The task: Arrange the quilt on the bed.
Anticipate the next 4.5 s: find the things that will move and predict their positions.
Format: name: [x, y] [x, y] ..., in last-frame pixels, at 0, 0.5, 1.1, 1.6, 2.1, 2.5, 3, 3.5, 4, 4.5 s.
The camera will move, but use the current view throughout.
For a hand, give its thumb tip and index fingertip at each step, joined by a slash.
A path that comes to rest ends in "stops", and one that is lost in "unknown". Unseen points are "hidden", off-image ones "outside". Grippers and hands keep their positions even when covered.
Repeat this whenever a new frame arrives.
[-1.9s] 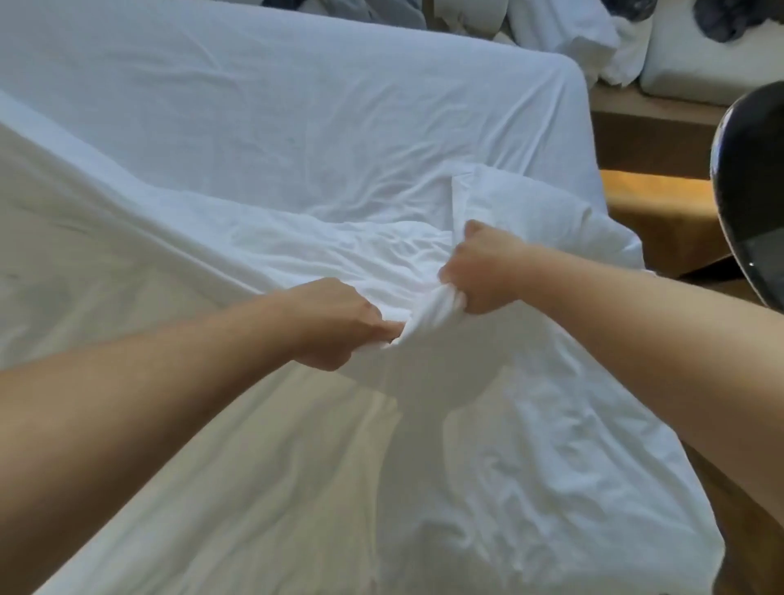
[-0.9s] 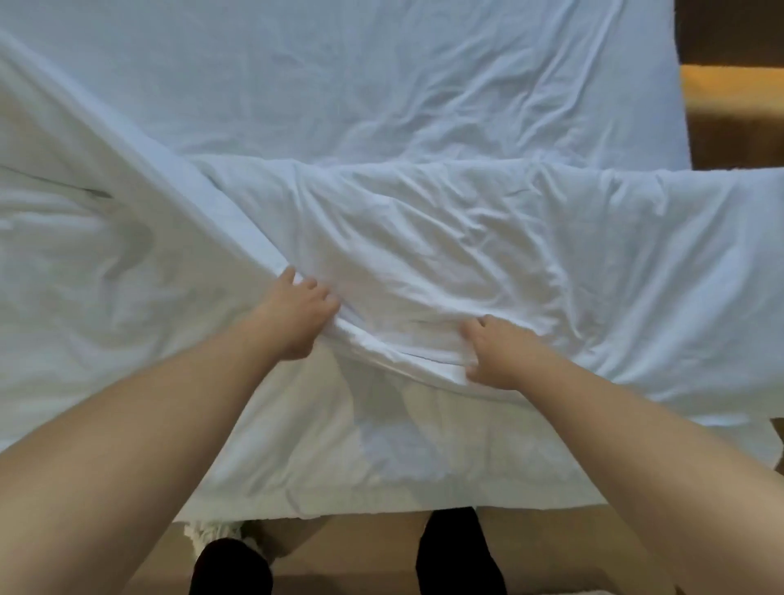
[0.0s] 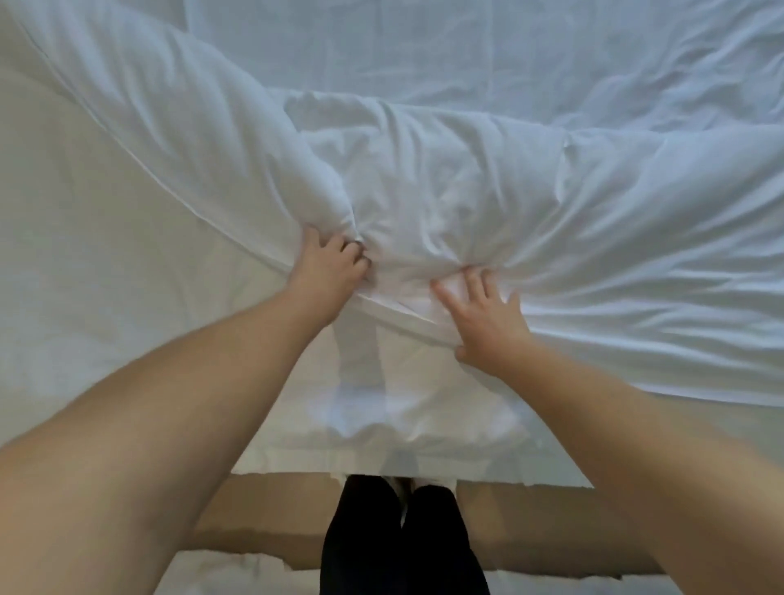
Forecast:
white quilt: [392, 282] [373, 287] [147, 245] outside [55, 262] [1, 244] outside outside outside [243, 248]
left hand: [338, 284]/[358, 260] [298, 317]/[327, 293] [72, 224]/[92, 195] outside outside outside outside outside outside [191, 327]/[222, 304]
right hand: [465, 347]/[442, 284] [441, 360]/[436, 313] [184, 175]/[174, 106] outside [97, 355]/[102, 319] outside/[6, 241] outside/[8, 283] outside [60, 394]/[62, 316] [368, 341]/[363, 296]

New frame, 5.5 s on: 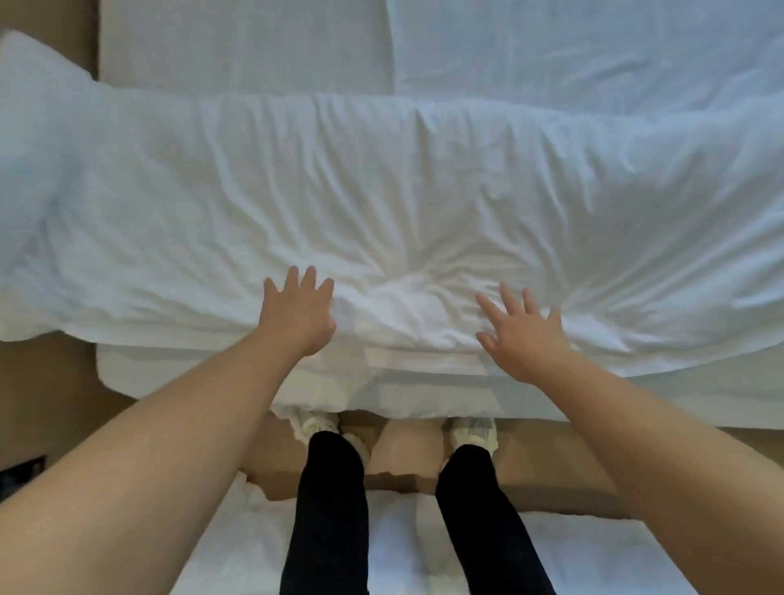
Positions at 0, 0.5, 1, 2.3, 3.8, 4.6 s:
white quilt: [416, 233] [416, 233] [78, 249] [65, 221] [414, 201] [424, 200]
left hand: [328, 309]/[327, 271] [42, 189]/outside outside outside [315, 173]/[306, 127] [292, 224]/[283, 192]
right hand: [478, 327]/[480, 288] [171, 213]/[177, 177] outside/[9, 111] outside/[34, 161] [425, 31]/[444, 59] [455, 150]/[480, 185]

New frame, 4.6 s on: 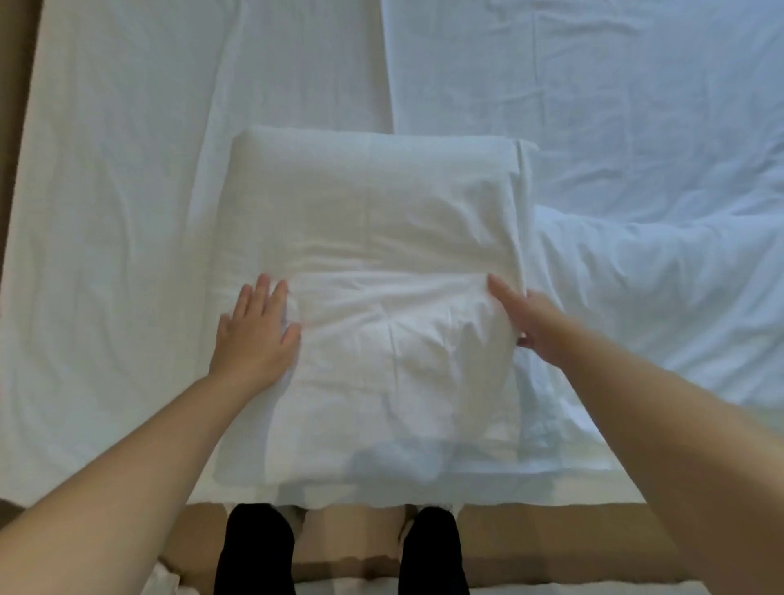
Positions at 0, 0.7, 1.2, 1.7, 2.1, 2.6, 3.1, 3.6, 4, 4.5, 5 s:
white quilt: [441, 307] [430, 284] [416, 283] [436, 281] [431, 289] [500, 292] [481, 297] [448, 306] [440, 311] [479, 301] [479, 301]
left hand: [290, 320]/[278, 280] [313, 447]/[280, 426] [407, 401]/[419, 396] [447, 425]/[446, 426] [349, 428]/[359, 430] [374, 433]/[379, 425] [331, 400]/[265, 394] [261, 312]/[251, 340] [386, 262]/[369, 217] [387, 415]/[362, 353] [564, 531]/[516, 452]
right hand: [483, 269]/[491, 289] [497, 413]/[514, 419] [532, 383]/[551, 375] [580, 405]/[529, 409] [486, 414]/[487, 405] [679, 431]/[669, 420] [630, 369]/[673, 357] [558, 311]/[558, 315] [481, 260]/[504, 218] [533, 393]/[549, 342] [648, 496]/[665, 433]

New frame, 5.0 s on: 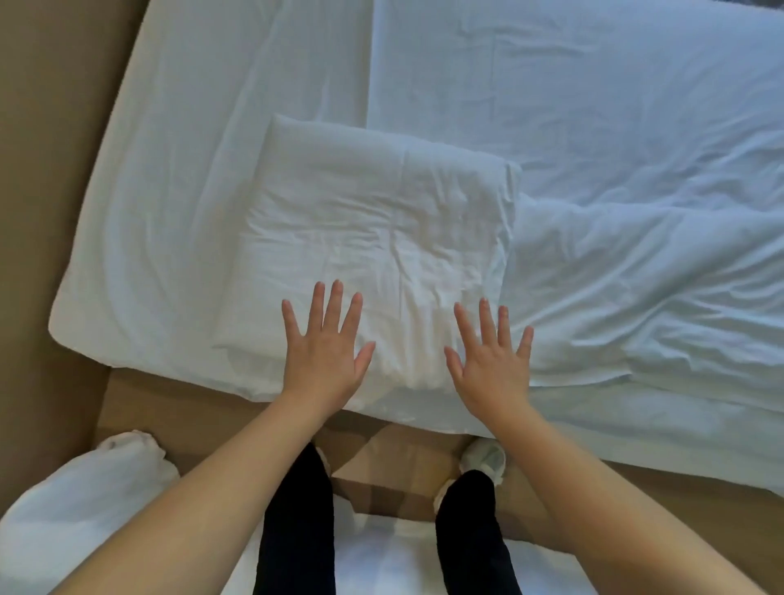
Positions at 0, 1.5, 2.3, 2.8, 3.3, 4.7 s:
white quilt: [453, 270] [567, 298] [633, 306] [588, 314] [455, 262] [463, 300]
left hand: [373, 338]/[354, 289] [648, 384]/[645, 374] [763, 416]/[779, 390] outside [523, 258]/[521, 289] [500, 361]/[483, 363]
right hand: [449, 343]/[465, 301] [756, 382]/[757, 383] outside outside [557, 380]/[552, 371] [640, 263]/[646, 230]

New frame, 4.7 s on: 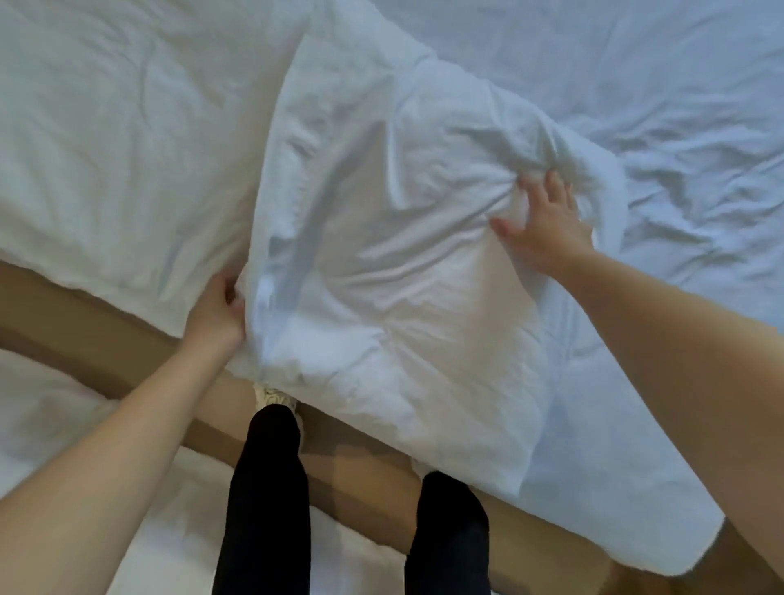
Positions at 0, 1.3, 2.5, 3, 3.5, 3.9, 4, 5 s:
white quilt: [343, 233] [394, 253] [347, 237] [340, 226] [345, 221] [350, 210] [348, 209] [352, 238]
left hand: [258, 287]/[250, 287] [494, 409]/[496, 412] [249, 376]/[237, 391] [380, 286]/[336, 235] [317, 211]/[318, 204] [315, 123]/[298, 127] [287, 100]/[282, 119] [455, 170]/[456, 121]
right hand: [493, 217]/[523, 179] [601, 201]/[638, 178] [470, 121]/[404, 103] [456, 89]/[495, 79] [406, 127]/[435, 74] [386, 164]/[411, 118] [419, 173]/[443, 132] [590, 191]/[604, 199]

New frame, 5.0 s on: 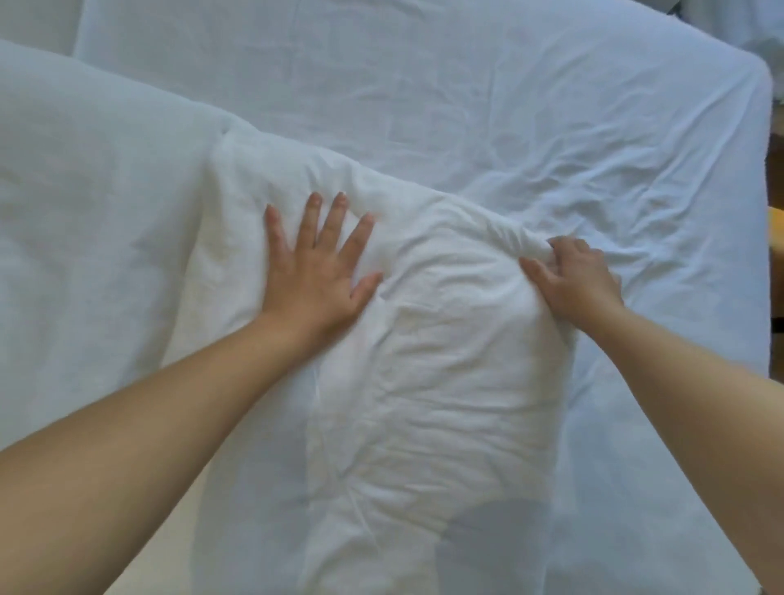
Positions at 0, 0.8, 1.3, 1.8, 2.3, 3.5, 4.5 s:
white quilt: [294, 343] [301, 341] [253, 312] [253, 312] [224, 287] [420, 326] [374, 360]
left hand: [376, 275]/[364, 220] [324, 312]/[272, 270] [220, 541]/[171, 492] outside outside unknown
right hand: [523, 255]/[539, 255] [460, 328]/[477, 276] [388, 452]/[376, 386] [20, 365]/[54, 299] [58, 305]/[129, 273] unknown

